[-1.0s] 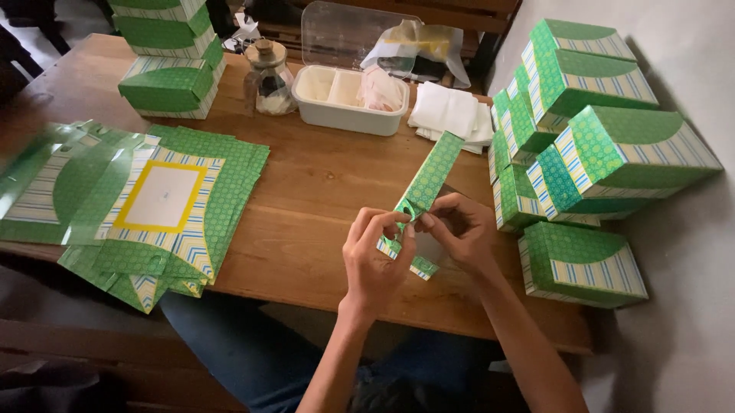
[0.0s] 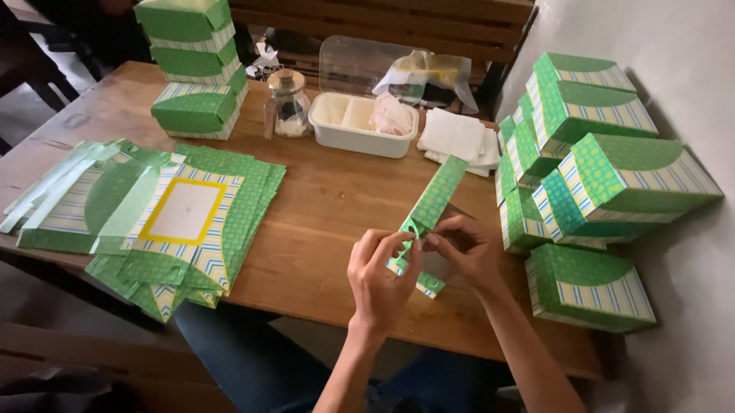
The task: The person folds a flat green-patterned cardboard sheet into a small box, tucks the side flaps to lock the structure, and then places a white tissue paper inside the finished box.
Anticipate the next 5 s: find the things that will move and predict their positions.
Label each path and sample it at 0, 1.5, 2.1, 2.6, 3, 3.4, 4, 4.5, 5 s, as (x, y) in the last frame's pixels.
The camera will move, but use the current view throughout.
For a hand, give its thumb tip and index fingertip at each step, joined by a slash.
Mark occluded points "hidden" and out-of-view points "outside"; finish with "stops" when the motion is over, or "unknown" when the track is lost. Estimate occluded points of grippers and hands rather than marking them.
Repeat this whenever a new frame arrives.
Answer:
green patterned cardboard box: (430, 224) (433, 228) (439, 226) (435, 227) (385, 253) (388, 262) (394, 261) (401, 268) (400, 283)
left hand: (414, 240)/(413, 237) (415, 239)/(415, 237) (425, 242)/(425, 228) (396, 232)/(398, 227) (329, 222)/(328, 216) (332, 220)/(328, 216) (350, 226)/(333, 211) (369, 309)/(346, 249) (379, 297)/(367, 243)
right hand: (425, 239)/(427, 233) (423, 242)/(426, 238) (442, 236)/(425, 230) (417, 258)/(397, 230) (442, 245)/(434, 238) (441, 244)/(434, 203) (438, 225)/(439, 203) (441, 204)/(437, 194) (427, 217)/(450, 243)

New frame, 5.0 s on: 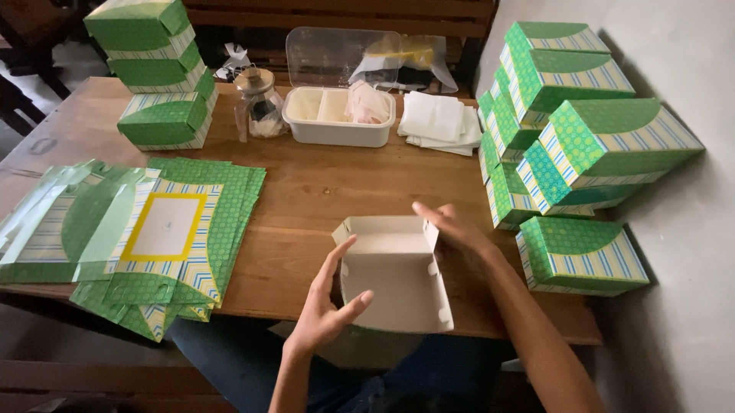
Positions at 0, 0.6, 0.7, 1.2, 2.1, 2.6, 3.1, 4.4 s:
green patterned cardboard box: (393, 273) (332, 132) (319, 122) stops
white tissue paper: (433, 117) (433, 117) (433, 117) (443, 117) (425, 126) (413, 185) (423, 194) (400, 199)
left hand: (370, 291)/(354, 237) (326, 167)/(310, 119) (320, 162)/(306, 116) (331, 170)/(355, 127) (404, 187)/(390, 151) (382, 168)/(387, 149) (365, 167)/(370, 165) (348, 152)/(348, 135)
right hand: (412, 204)/(438, 226) (448, 124)/(445, 120) (440, 122)/(439, 116) (414, 125)/(416, 120) (461, 60)/(464, 55) (498, 137)/(494, 138) (486, 138)/(481, 142) (445, 162)/(451, 176)

